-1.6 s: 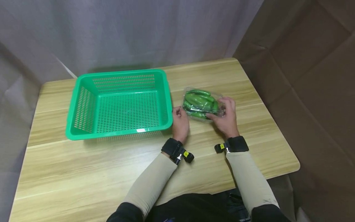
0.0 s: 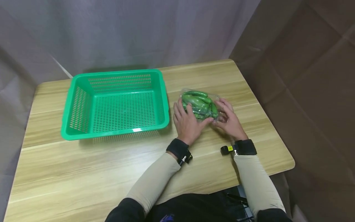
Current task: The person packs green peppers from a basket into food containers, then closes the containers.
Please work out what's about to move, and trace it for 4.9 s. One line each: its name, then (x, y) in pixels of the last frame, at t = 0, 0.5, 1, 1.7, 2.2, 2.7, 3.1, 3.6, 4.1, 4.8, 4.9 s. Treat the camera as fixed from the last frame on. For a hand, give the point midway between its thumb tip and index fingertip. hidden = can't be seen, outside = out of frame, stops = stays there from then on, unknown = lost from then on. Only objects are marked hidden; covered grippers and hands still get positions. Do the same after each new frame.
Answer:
right hand: (219, 111) (221, 111) (219, 110) (225, 110) (225, 111) (223, 115) (224, 116) (224, 116) (224, 117) (218, 114) (217, 113)

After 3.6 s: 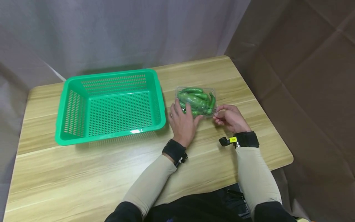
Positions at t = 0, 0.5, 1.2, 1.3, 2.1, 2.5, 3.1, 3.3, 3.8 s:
clear plastic container of green peppers: (196, 102) (198, 102) (194, 101) (195, 101) (193, 99) stops
right hand: (220, 113) (221, 115) (214, 112) (214, 111) (213, 110) (212, 109) (207, 112) stops

